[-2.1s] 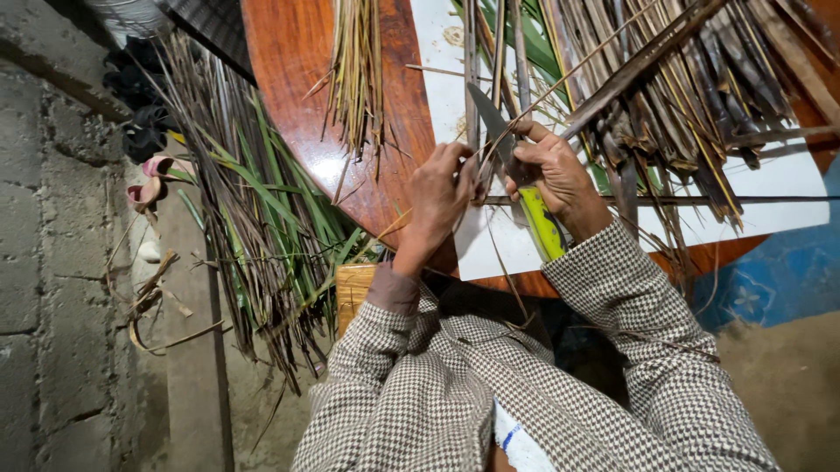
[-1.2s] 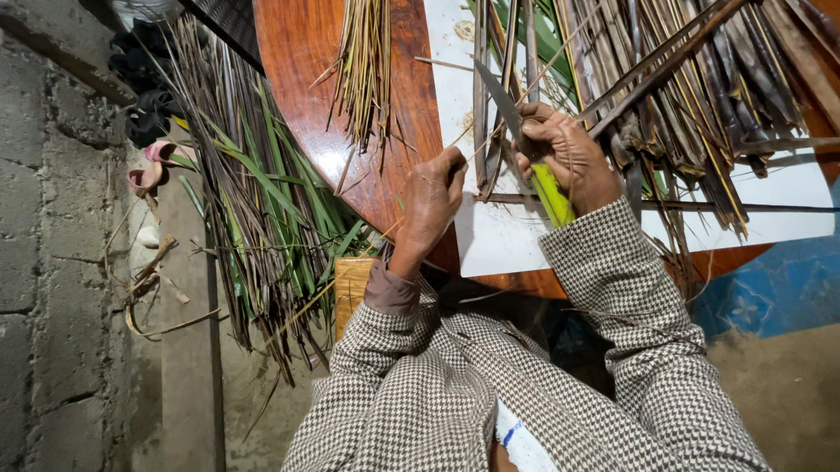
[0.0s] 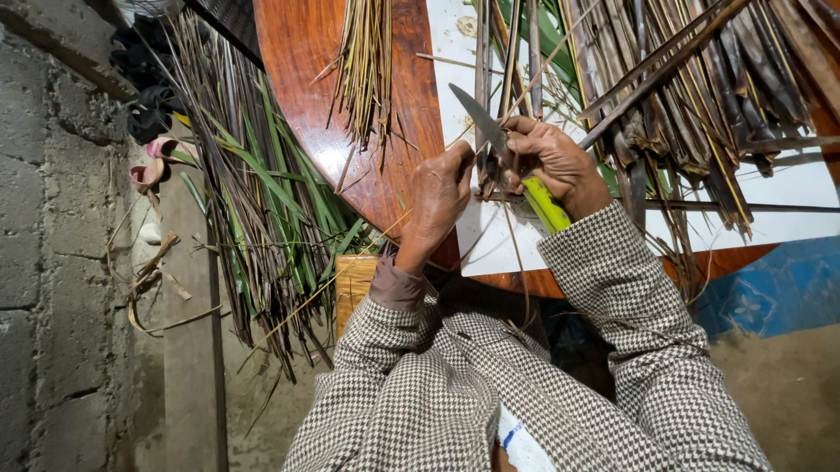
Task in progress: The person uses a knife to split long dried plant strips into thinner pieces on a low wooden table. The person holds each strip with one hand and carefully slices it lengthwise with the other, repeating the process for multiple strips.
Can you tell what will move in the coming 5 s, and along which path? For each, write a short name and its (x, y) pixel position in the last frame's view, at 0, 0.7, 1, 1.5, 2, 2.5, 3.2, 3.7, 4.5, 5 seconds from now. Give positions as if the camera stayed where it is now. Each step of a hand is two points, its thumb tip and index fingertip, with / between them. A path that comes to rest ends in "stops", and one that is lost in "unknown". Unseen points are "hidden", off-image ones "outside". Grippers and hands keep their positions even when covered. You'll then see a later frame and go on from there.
knife with lime-green handle: (514, 164) (525, 153) (522, 158) (530, 164) (523, 172) (526, 171) (522, 171) (523, 174) (526, 167) (535, 160)
long thin dried palm strip: (472, 155) (456, 141) (425, 130) (432, 118) (379, 103) (445, 117) (488, 130) (452, 117) (501, 142) (497, 150)
left hand: (471, 163)/(470, 162) (464, 163)/(462, 164) (437, 126)/(440, 130) (436, 117)/(437, 122) (384, 94)/(390, 92) (444, 118)/(442, 120) (477, 142)/(478, 149) (449, 115)/(454, 122) (494, 153)/(494, 145) (487, 166)/(490, 158)
right hand: (505, 144)/(498, 129) (518, 132)/(511, 116) (513, 137)/(503, 111) (526, 140)/(523, 125) (520, 152)/(516, 134) (516, 151)/(508, 135) (514, 154)/(499, 124) (514, 155)/(505, 138) (517, 153)/(505, 128) (531, 137)/(524, 127)

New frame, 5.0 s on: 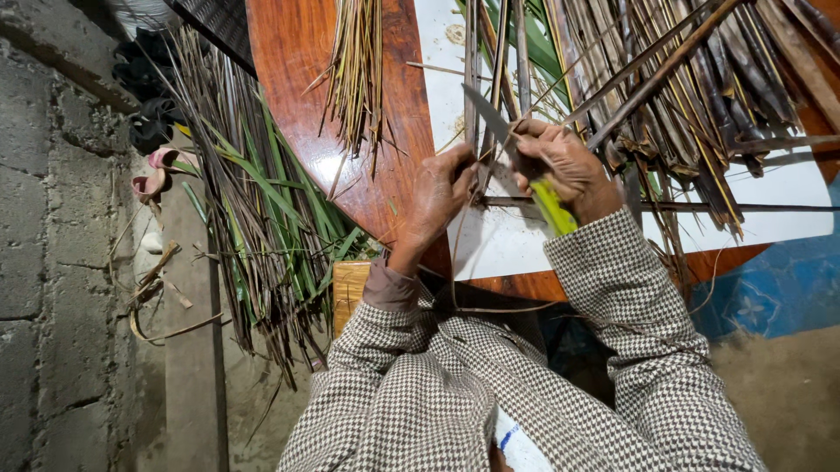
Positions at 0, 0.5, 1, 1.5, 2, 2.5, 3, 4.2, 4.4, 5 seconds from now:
knife with lime-green handle: (524, 164) (526, 160) (541, 152) (516, 173) (532, 158) (543, 148) (523, 163) (532, 158) (513, 174) (515, 172)
long thin dried palm strip: (486, 155) (461, 177) (427, 203) (435, 188) (427, 192) (419, 197) (481, 152) (473, 165) (479, 157) (481, 155)
left hand: (476, 170)/(479, 163) (443, 201)/(445, 201) (414, 222)/(415, 219) (427, 200)/(430, 196) (428, 194)/(432, 203) (413, 208)/(419, 215) (478, 160)/(481, 157) (467, 178)/(463, 177) (471, 170)/(467, 167) (467, 171)/(465, 168)
right hand: (518, 141)/(511, 132) (517, 145)/(513, 135) (542, 128)/(541, 121) (511, 149)/(505, 135) (524, 136)/(520, 126) (544, 130)/(541, 118) (516, 142)/(512, 130) (526, 137)/(520, 126) (506, 156)/(498, 139) (506, 151)/(498, 139)

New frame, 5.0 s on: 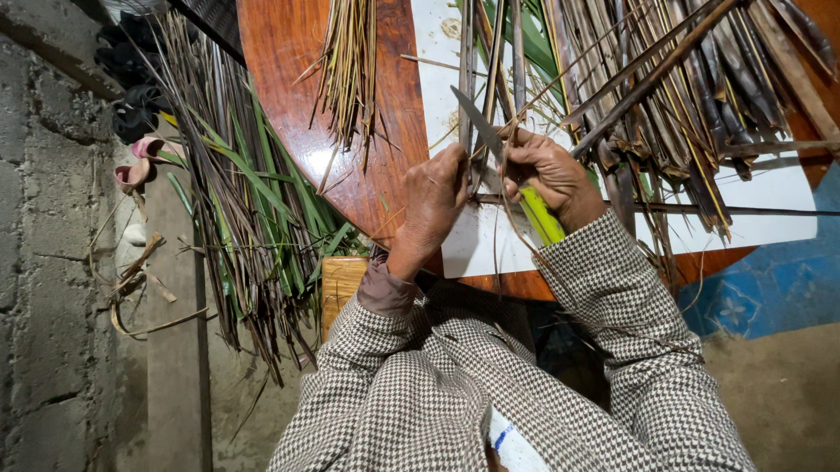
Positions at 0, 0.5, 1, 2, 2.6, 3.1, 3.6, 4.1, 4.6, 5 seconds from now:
knife with lime-green handle: (512, 170) (508, 173) (502, 177) (539, 153) (523, 163) (540, 153) (511, 175) (518, 166) (538, 156) (539, 155)
long thin dried palm strip: (479, 152) (477, 148) (485, 147) (470, 165) (486, 140) (480, 157) (480, 148) (485, 147) (479, 162) (459, 175)
left hand: (464, 168)/(462, 165) (467, 156)/(463, 161) (468, 160)/(468, 152) (453, 188)/(451, 187) (481, 149)/(477, 151) (475, 176)/(470, 177) (475, 157)/(475, 164) (483, 154)/(482, 158) (472, 181)/(469, 184) (447, 190)/(447, 193)
right hand: (503, 149)/(496, 137) (503, 150)/(494, 139) (494, 159)/(487, 143) (532, 135)/(529, 123) (516, 141)/(512, 128) (535, 131)/(542, 124) (508, 152)/(501, 141) (514, 146)/(506, 134) (534, 132)/(528, 122) (534, 129)/(528, 119)

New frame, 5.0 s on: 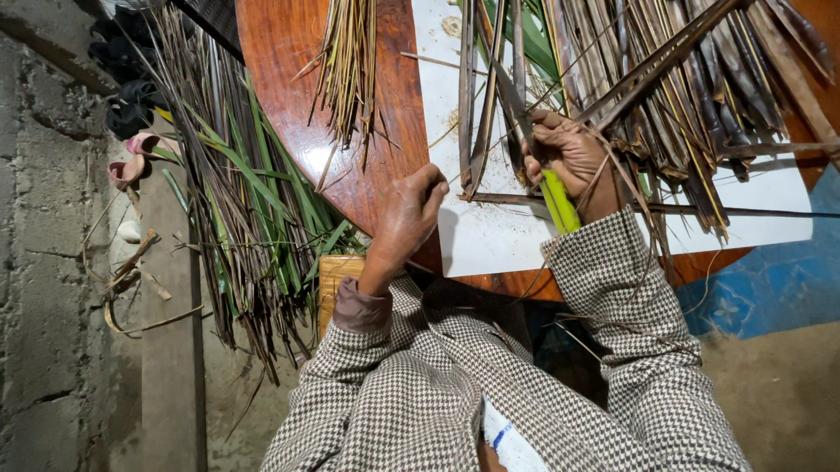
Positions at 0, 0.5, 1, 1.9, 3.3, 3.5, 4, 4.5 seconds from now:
knife with lime-green handle: (538, 153) (511, 170) (525, 160) (531, 155) (529, 154) (527, 158) (530, 159) (550, 147)
long thin dried palm strip: (458, 173) (489, 143) (488, 145) (481, 157) (498, 146) (507, 137) (504, 147) (495, 157)
left hand: (446, 188)/(446, 190) (483, 155)/(486, 152) (485, 168)/(485, 161) (478, 176)/(477, 176) (493, 156)/(498, 158) (503, 141)/(509, 147) (500, 159)/(502, 162) (481, 178)/(484, 177)
right hand: (533, 128)/(528, 118) (504, 150)/(500, 138) (516, 142)/(510, 130) (529, 131)/(523, 121) (526, 134)/(521, 121) (521, 137)/(515, 125) (527, 139)/(520, 125) (548, 117)/(548, 104)

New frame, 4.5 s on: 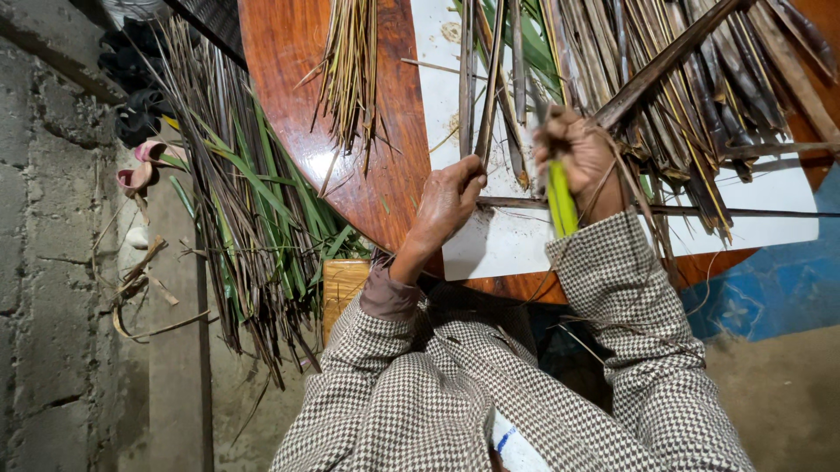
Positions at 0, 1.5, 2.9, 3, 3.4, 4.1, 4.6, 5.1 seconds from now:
knife with lime-green handle: (551, 149) (507, 182) (548, 155) (563, 144) (518, 175) (525, 171) (551, 150) (518, 176)
long thin dried palm strip: (496, 160) (482, 142) stops
left hand: (482, 181)/(485, 180) (479, 142)/(479, 147) (477, 152)/(478, 156) (474, 154)/(476, 157) (482, 146)/(482, 148) stops
right hand: (548, 119)/(548, 107) (498, 166)/(481, 127) (543, 125)/(536, 95) (560, 115)/(557, 83) (514, 154)/(500, 132) (519, 145)/(512, 122) (550, 122)/(549, 87) (513, 155)/(500, 130)

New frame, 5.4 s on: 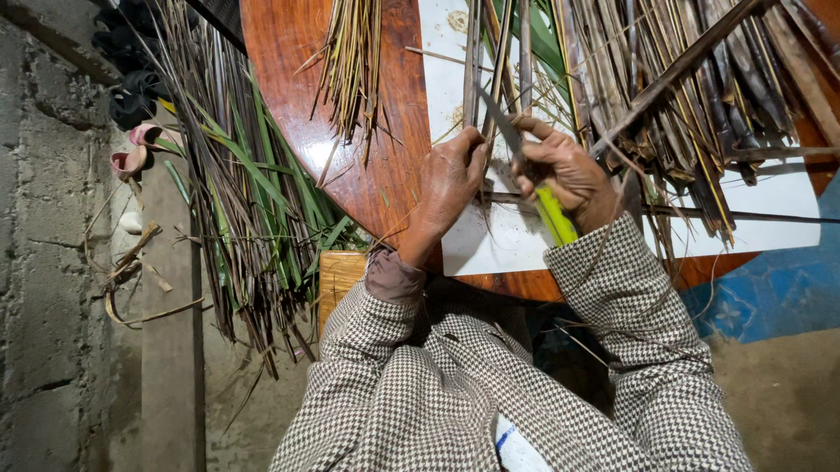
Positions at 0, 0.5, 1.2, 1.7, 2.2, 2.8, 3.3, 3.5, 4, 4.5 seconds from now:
knife with lime-green handle: (530, 170) (562, 149) (550, 155) (543, 162) (577, 139) (530, 175) (590, 140) (539, 167) (560, 152) (555, 155)
long thin dried palm strip: (491, 138) (486, 141) (486, 140) (483, 141) (480, 142) (491, 138) (478, 142) (486, 140) (490, 136) (440, 121)
left hand: (486, 147)/(485, 148) (475, 150)/(475, 145) (480, 148)/(477, 145) (477, 148)/(471, 146) (470, 152)/(463, 151) (482, 146)/(476, 144) (462, 152)/(454, 155) (474, 151)/(470, 149) (467, 156)/(462, 156) (447, 116)/(453, 121)
right hand: (524, 145)/(513, 120) (561, 119)/(557, 95) (550, 123)/(549, 98) (542, 131)/(540, 112) (587, 102)/(578, 103) (529, 150)/(520, 126) (600, 101)/(595, 99) (537, 140)/(528, 122) (560, 123)/(557, 100) (556, 128)/(555, 115)

